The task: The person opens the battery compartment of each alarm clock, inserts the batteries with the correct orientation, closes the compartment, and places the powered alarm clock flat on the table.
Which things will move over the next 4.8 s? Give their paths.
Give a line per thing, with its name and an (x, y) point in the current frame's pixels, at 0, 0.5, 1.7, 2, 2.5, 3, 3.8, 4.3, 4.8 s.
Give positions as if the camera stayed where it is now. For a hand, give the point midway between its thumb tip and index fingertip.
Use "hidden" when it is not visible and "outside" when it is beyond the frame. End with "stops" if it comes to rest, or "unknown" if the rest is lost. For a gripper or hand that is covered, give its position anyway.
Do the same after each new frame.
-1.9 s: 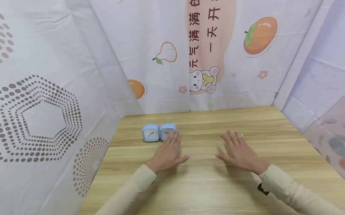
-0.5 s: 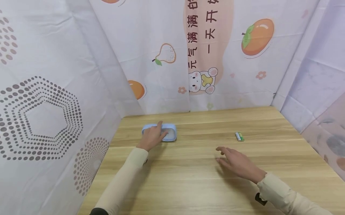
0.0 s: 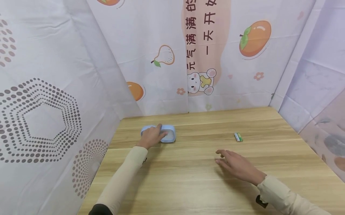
light blue alarm clock: (168, 134) (168, 134) (172, 138) (175, 140) (183, 143) (195, 146) (199, 146) (200, 149) (201, 152)
left hand: (162, 130) (164, 131) (168, 136) (171, 139) (180, 143) (191, 145) (195, 143) (194, 148) (193, 153)
right hand: (216, 158) (217, 160) (217, 163) (217, 163) (218, 163) (222, 163) stops

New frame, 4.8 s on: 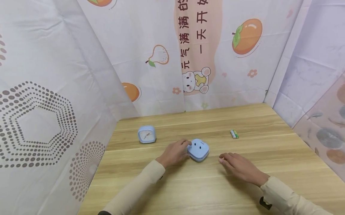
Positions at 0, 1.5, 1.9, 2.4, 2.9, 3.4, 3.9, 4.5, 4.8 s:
light blue battery cover: (203, 154) (203, 150) (203, 155) (202, 156) (199, 162) stops
left hand: (190, 151) (195, 151) (194, 151) (195, 153) (196, 156) stops
right hand: (220, 161) (220, 161) (221, 161) (220, 161) (221, 161) (220, 161) (215, 159) (205, 161) (204, 163)

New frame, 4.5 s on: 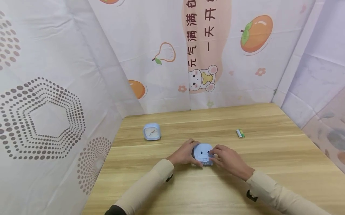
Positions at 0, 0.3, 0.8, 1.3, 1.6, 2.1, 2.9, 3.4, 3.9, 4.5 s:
light blue alarm clock: (204, 154) (204, 154) (203, 154) (201, 151) stops
light blue battery cover: (205, 160) (205, 160) (204, 160) (201, 157) (200, 156) (200, 155) (200, 155) (201, 153) (208, 148) (215, 149)
right hand: (210, 160) (209, 162) (206, 161) (205, 159) (204, 158) (203, 158) (204, 156) (203, 154) (207, 150) (217, 151)

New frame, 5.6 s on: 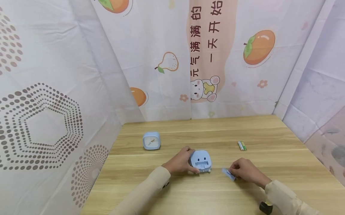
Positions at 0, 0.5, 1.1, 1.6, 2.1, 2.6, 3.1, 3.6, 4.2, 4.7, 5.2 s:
green and gold battery: (244, 146) (244, 146) (244, 146) (244, 146) (243, 145) (243, 144) (246, 144) (247, 139) (245, 142) (241, 144) (238, 146)
right hand: (230, 175) (230, 174) (232, 161) (240, 152) (246, 148) (247, 148) (248, 148) (248, 143) (246, 146) (243, 148) (238, 148)

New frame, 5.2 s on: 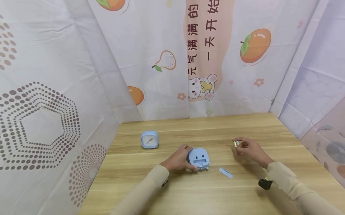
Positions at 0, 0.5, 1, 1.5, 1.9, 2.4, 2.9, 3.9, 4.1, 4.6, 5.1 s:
green and gold battery: (235, 144) (234, 149) (231, 151) (228, 152) (224, 154) (215, 158) (210, 159) (202, 161) stops
right hand: (235, 146) (234, 150) (231, 153) (228, 155) (225, 157) (217, 160) (212, 161) (203, 163) stops

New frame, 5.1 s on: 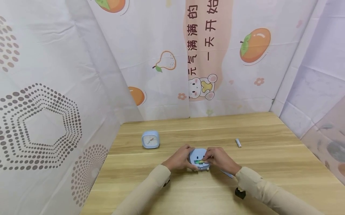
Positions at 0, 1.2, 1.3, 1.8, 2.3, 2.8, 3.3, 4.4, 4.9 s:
light blue battery cover: (228, 174) (228, 174) (228, 174) (228, 174) (223, 171) (225, 173) (224, 173) (210, 163) (200, 164)
right hand: (204, 163) (204, 161) (204, 161) (207, 160) (222, 173) (225, 175) (223, 173) (210, 164) (202, 166)

